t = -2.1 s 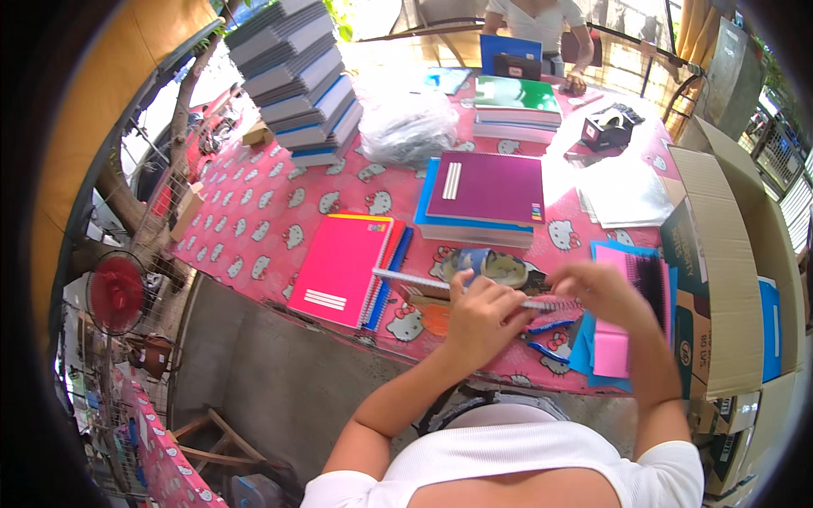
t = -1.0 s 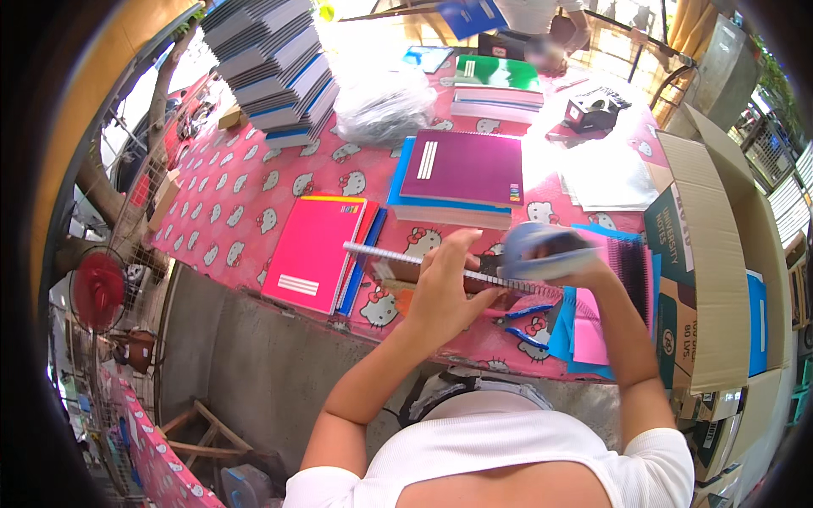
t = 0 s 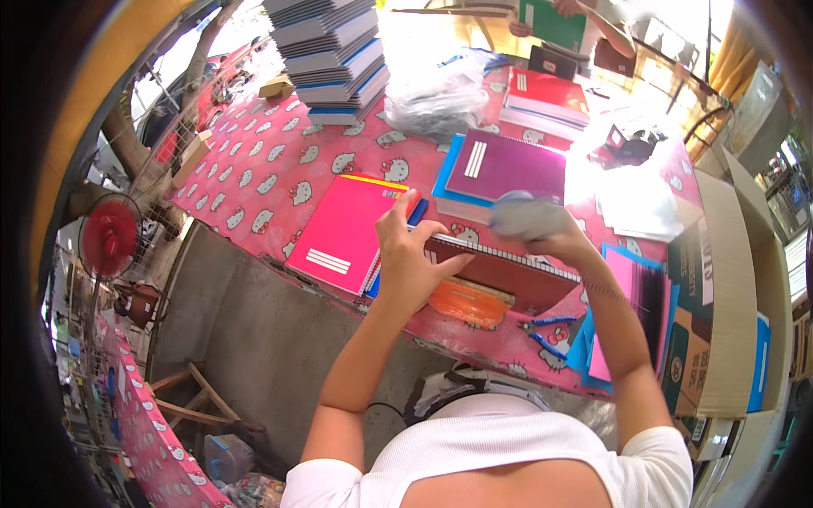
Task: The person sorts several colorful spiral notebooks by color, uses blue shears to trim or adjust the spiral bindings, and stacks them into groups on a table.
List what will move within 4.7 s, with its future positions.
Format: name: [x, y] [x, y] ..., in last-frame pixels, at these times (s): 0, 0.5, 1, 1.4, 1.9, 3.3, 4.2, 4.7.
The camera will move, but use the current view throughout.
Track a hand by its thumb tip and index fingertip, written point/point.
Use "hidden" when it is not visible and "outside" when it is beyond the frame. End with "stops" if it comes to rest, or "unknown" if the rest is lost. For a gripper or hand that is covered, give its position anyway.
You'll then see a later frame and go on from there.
brown spiral notebook: [506, 276] [496, 271] [494, 265] [491, 266] [571, 261] [338, 225] stops
orange spiral notebook: hidden hidden hidden hidden hidden hidden [376, 106] [498, 230]
purple spiral notebook: [508, 171] [508, 171] [508, 171] [508, 171] [508, 171] [510, 169] [506, 180] [523, 193]
blue slipper: [527, 217] [499, 200] [492, 234] hidden hidden [486, 244] stops
blue-handled cutting pliers: [546, 334] [546, 334] [546, 334] [542, 347] [578, 312] [539, 340] stops
left hand: [467, 259]/[442, 234] [433, 244]/[409, 216] [413, 236]/[411, 216] [424, 222]/[425, 212] [551, 259]/[546, 253] [405, 193]/[390, 170] [332, 115]/[324, 112] [407, 236]/[406, 222]
right hand: [519, 256]/[503, 224] [488, 240]/[471, 216] [521, 261]/[521, 233] [541, 361]/[549, 332] [562, 330]/[586, 292] [552, 180]/[558, 179] [545, 177]/[557, 179] [540, 270]/[542, 256]

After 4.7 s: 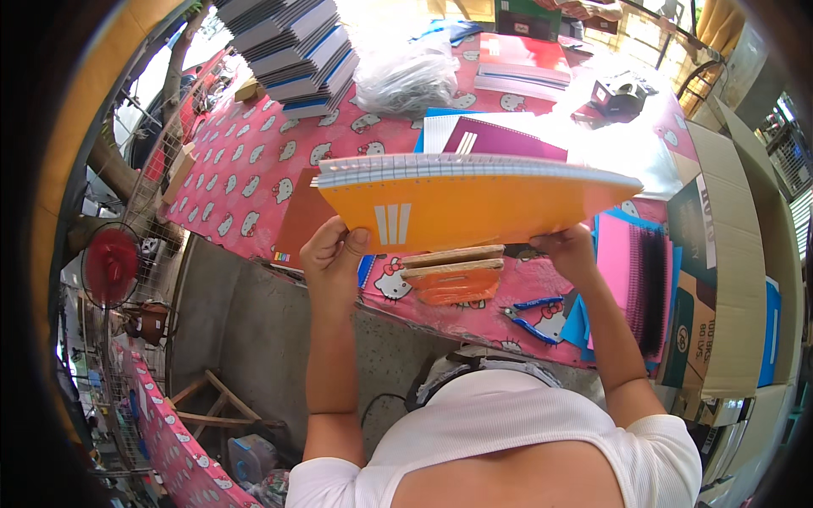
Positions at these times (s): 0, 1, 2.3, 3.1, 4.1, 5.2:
orange spiral notebook: [470, 206] [423, 253] [424, 245] [426, 238] [420, 247] [487, 254]
blue slipper: [465, 221] [465, 221] [465, 221] hidden [602, 230] [494, 202]
left hand: [366, 227]/[367, 211] [523, 262]/[522, 251] [522, 272]/[525, 254] [528, 263]/[511, 243] [507, 261]/[496, 245] [439, 247]/[412, 228]
right hand: [525, 243]/[526, 228] [582, 268]/[578, 243] [549, 270]/[551, 259] [555, 243]/[549, 244] [566, 234]/[566, 207] [489, 226]/[475, 193]

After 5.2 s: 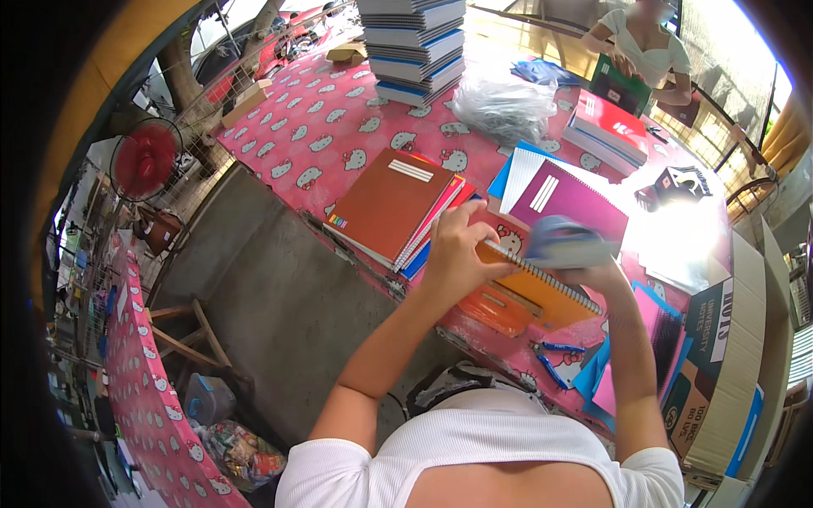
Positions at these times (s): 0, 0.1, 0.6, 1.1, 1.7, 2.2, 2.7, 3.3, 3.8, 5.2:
orange spiral notebook: [540, 287] [542, 280] [524, 277] [525, 277] [555, 279] [587, 292] [438, 167] [386, 204] stops
purple spiral notebook: [572, 203] [572, 203] [572, 203] [572, 203] [572, 203] [572, 203] [572, 203] [556, 202] [581, 164] [510, 276]
blue slipper: [567, 244] [538, 228] [546, 205] [536, 246] hidden hidden [550, 273] stops
blue-handled cutting pliers: [554, 359] [554, 359] [554, 359] [554, 359] [567, 374] [591, 326] [557, 345] stops
left hand: [509, 266]/[492, 240] [503, 260]/[485, 234] [472, 242]/[458, 213] [453, 233]/[453, 217] [509, 233]/[502, 222] [569, 279]/[572, 269] [327, 165]/[327, 174] [446, 159]/[430, 146] [533, 149]/[530, 135] [569, 303]/[570, 287]
right hand: [552, 263]/[550, 230] [548, 257]/[544, 222] [516, 239]/[512, 208] [549, 281]/[558, 266] [556, 389]/[578, 360] [583, 348]/[600, 314] [556, 352]/[574, 330] [604, 210]/[611, 214] [618, 201]/[633, 185] [649, 319]/[656, 320]

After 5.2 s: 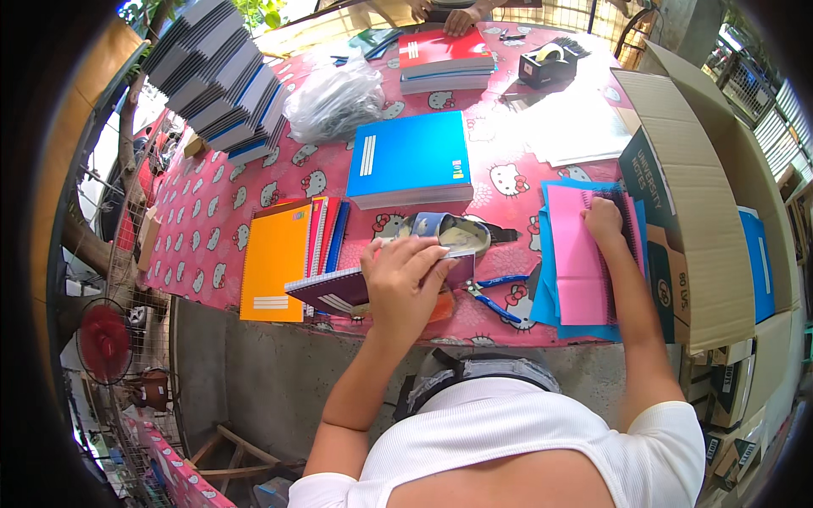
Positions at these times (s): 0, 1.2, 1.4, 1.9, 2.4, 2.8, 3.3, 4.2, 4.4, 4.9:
purple spiral notebook: [356, 287] [346, 300] [348, 306] [378, 321] [376, 318] [382, 319] [358, 309] [341, 319] [339, 311] [347, 306]
blue slipper: [445, 232] [445, 232] [445, 232] [445, 232] [445, 232] [445, 232] [445, 232] [445, 232] [436, 226] [472, 245]
left hand: [450, 266]/[440, 251] [458, 293]/[449, 283] [455, 309]/[449, 298] [454, 342]/[453, 330] [451, 331]/[449, 321] [450, 338]/[452, 328] [452, 302]/[446, 288] [459, 317]/[442, 283] [459, 309]/[440, 289] [455, 298]/[431, 280]
right hand: [583, 210]/[591, 207] [489, 289]/[485, 276] [490, 301]/[484, 286] [491, 330]/[477, 324] [490, 316]/[479, 305] [493, 335]/[481, 333] [481, 297]/[483, 287] [471, 248]/[469, 234] [465, 248]/[468, 229] [489, 253]/[485, 229]

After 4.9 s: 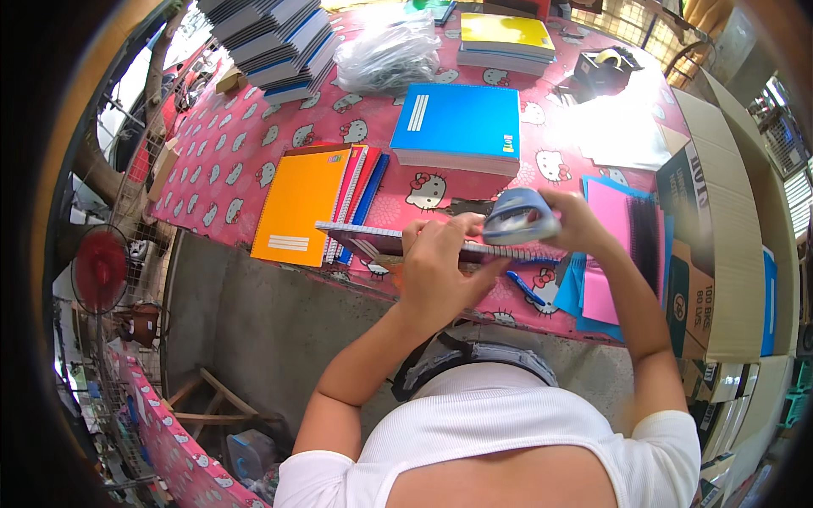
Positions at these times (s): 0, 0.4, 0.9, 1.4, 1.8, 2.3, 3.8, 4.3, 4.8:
purple spiral notebook: [400, 245] [442, 248] [444, 247] [435, 248] [433, 246] [431, 239] [512, 219] [493, 219] [243, 209]
blue slipper: [518, 217] [495, 208] [496, 180] [457, 188] [447, 183] [391, 198] hidden hidden [456, 193]
blue-handled cutting pliers: [526, 279] [526, 279] [526, 279] [526, 279] [526, 279] [526, 279] [522, 264] [522, 271] [549, 280]
orange wooden notebook holder: [396, 274] [396, 274] [396, 274] [396, 274] [396, 274] [396, 274] [396, 274] [396, 274] [413, 266]
left hand: [500, 263]/[482, 239] [455, 253]/[433, 234] [423, 243]/[398, 226] [392, 240]/[364, 221] [391, 238]/[365, 221] [369, 233]/[333, 203] [484, 216]/[477, 205] [403, 186]/[394, 175] [271, 99]/[276, 81]
right hand: [533, 228]/[533, 204] [521, 225]/[513, 202] [489, 220]/[469, 190] [460, 220]/[433, 191] [450, 220]/[423, 187] [427, 215]/[400, 186] [515, 285]/[530, 232] [519, 290]/[516, 259] [452, 280]/[437, 240]

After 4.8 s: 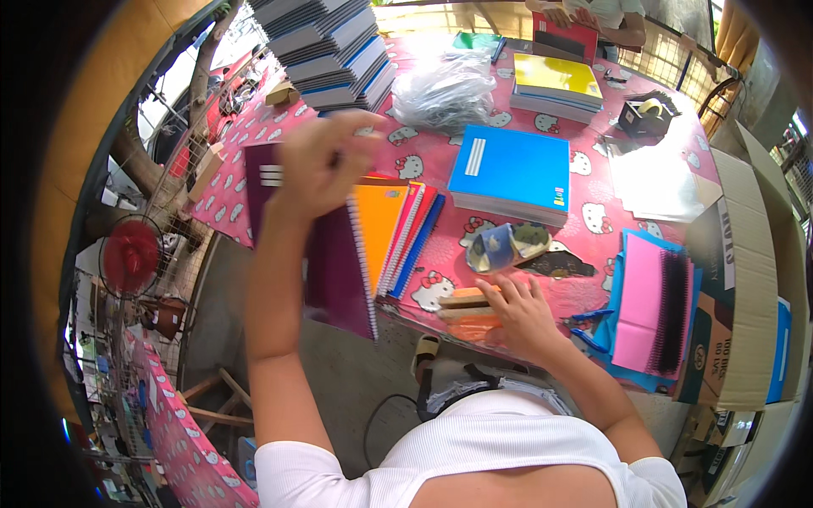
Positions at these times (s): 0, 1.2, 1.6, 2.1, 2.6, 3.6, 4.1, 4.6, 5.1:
purple spiral notebook: [324, 248] [381, 245] [383, 322] [379, 308] [386, 294] [421, 296] [358, 219] stops
blue slipper: [508, 246] [508, 246] [508, 246] [508, 246] [508, 246] [508, 246] [508, 246] [526, 246] [582, 254]
orange wooden notebook holder: [473, 312] [488, 280] [488, 280] [488, 280] [488, 280] [488, 280] [488, 280] [488, 280] [522, 292]
stack of colorful spiral notebooks: [394, 237] [378, 238] [414, 285] [415, 299] [423, 284] [450, 276] [362, 226] stops
left hand: [358, 143]/[364, 126] [354, 219]/[365, 203] [362, 275]/[378, 257] [370, 279]/[422, 205] [351, 219]/[427, 181] [394, 272]/[415, 226] [346, 203]/[353, 207] [407, 209]/[400, 170] [506, 304]/[521, 275]
right hand: [499, 324]/[490, 286] [417, 245]/[442, 242] [386, 354]/[446, 338] [393, 359]/[464, 364] [406, 348]/[476, 349] [420, 330]/[452, 323] [369, 238]/[393, 236] [537, 248]/[554, 244] [572, 191]/[592, 193]

